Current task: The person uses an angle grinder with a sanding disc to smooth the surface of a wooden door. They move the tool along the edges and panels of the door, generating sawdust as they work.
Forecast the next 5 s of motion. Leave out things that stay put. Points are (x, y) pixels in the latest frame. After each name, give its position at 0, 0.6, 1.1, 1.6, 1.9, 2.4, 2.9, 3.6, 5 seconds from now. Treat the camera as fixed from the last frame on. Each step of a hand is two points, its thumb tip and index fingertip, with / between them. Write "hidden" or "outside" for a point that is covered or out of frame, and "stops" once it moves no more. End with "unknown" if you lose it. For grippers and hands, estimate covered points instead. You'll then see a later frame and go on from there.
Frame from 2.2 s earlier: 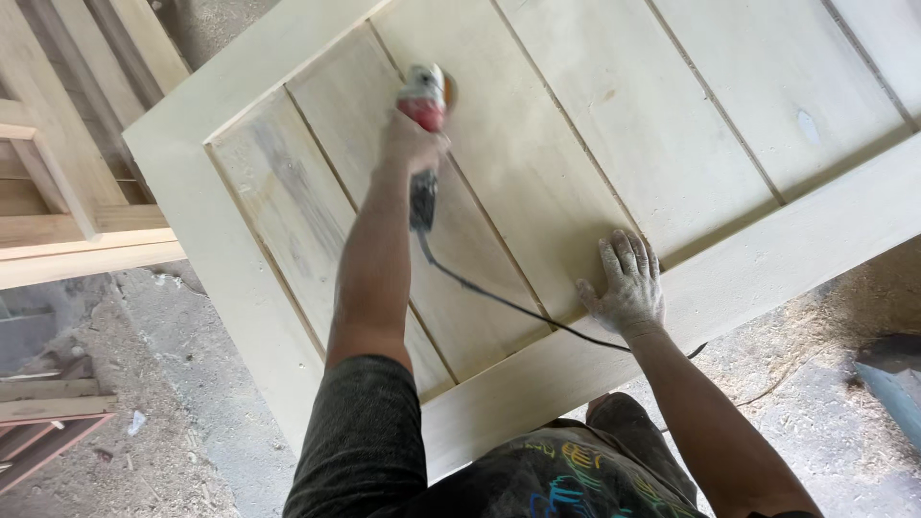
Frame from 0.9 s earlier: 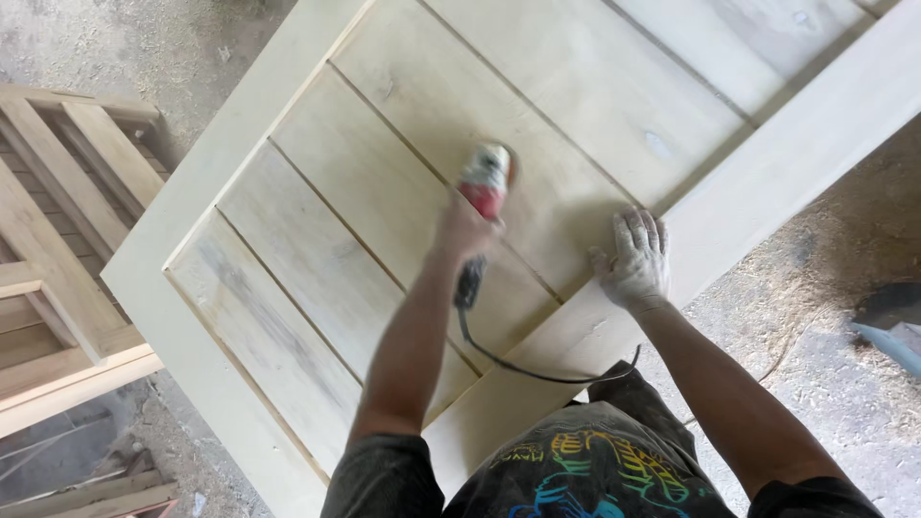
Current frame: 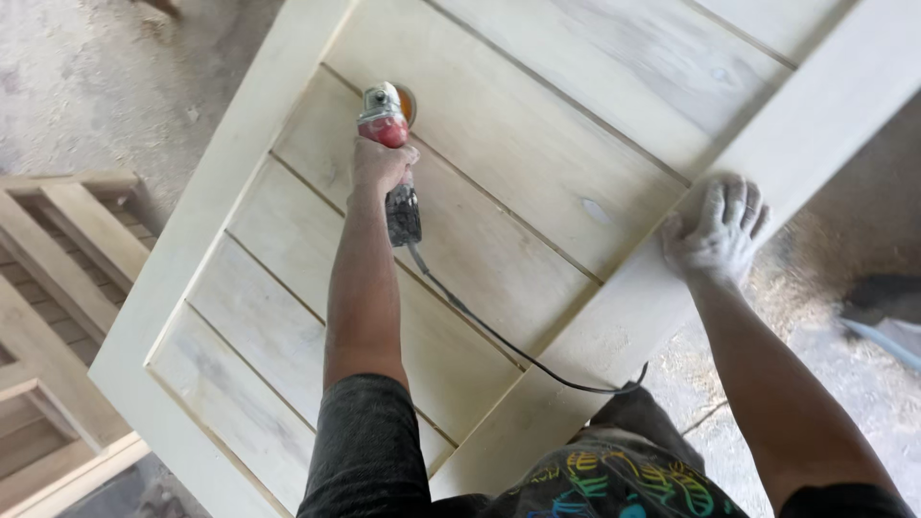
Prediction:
red and black angle grinder: (390, 155) (580, 258) (487, 46) (674, 130) (646, 37) (741, 15) outside outside outside
left hand: (419, 155)/(408, 150) (592, 263)/(559, 224) (518, 48)/(500, 42) (700, 112)/(658, 77) (679, 38)/(641, 1) (765, 16)/outside outside outside outside
right hand: (677, 221)/(723, 183) (728, 177)/(760, 136) (778, 116)/(839, 63) (810, 87)/(847, 47) (830, 69)/(888, 25) outside outside outside outside

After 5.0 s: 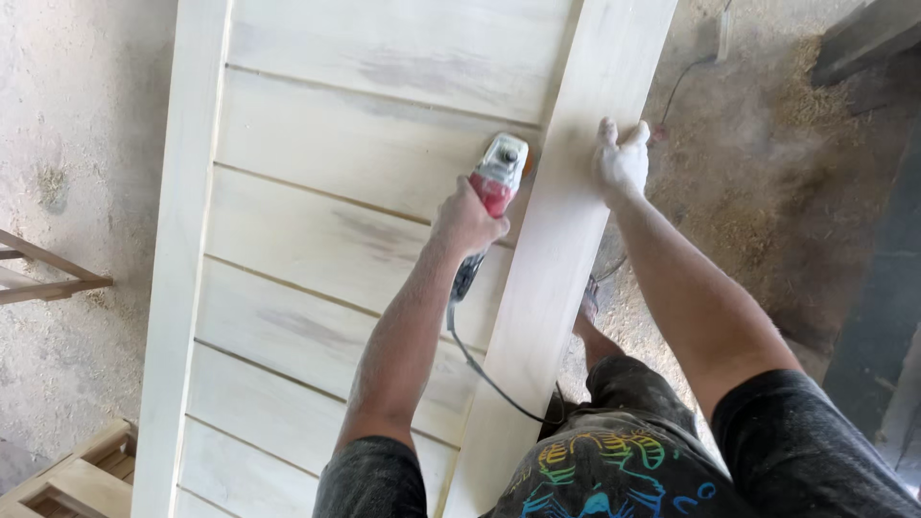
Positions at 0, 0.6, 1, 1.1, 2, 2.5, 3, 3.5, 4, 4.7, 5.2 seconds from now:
red and black angle grinder: (484, 210) (498, 73) (498, 50) (510, 62) (475, 73) (291, 9) (368, 77) (397, 88) (394, 308) (511, 478) (530, 513)
left hand: (500, 227)/(466, 191) (514, 78)/(471, 43) (520, 60)/(472, 46) (537, 64)/(489, 50) (491, 59)/(448, 37) outside (384, 67)/(362, 60) (414, 74)/(391, 76) (368, 308)/(375, 298) (481, 481)/(495, 440) (497, 506)/(501, 471)
right hand: (605, 128)/(641, 129) (602, 112)/(633, 121) (599, 116)/(629, 127) (599, 115)/(628, 128) (600, 109)/(651, 97) (536, 7)/outside (540, 24)/outside (548, 25)/outside (548, 59)/(536, 40) (604, 480)/(561, 457) outside/(594, 499)

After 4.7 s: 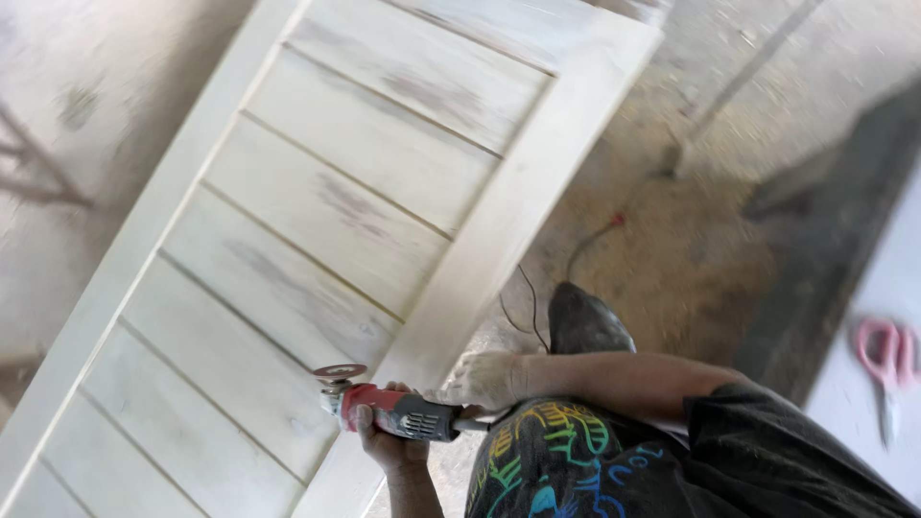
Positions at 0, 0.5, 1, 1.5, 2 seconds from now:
red and black angle grinder: (384, 410) (388, 434) outside outside outside
left hand: (358, 402)/(383, 377) (363, 422)/(378, 402) outside outside outside
right hand: (456, 418)/(429, 393) (467, 474)/(443, 432) outside outside outside

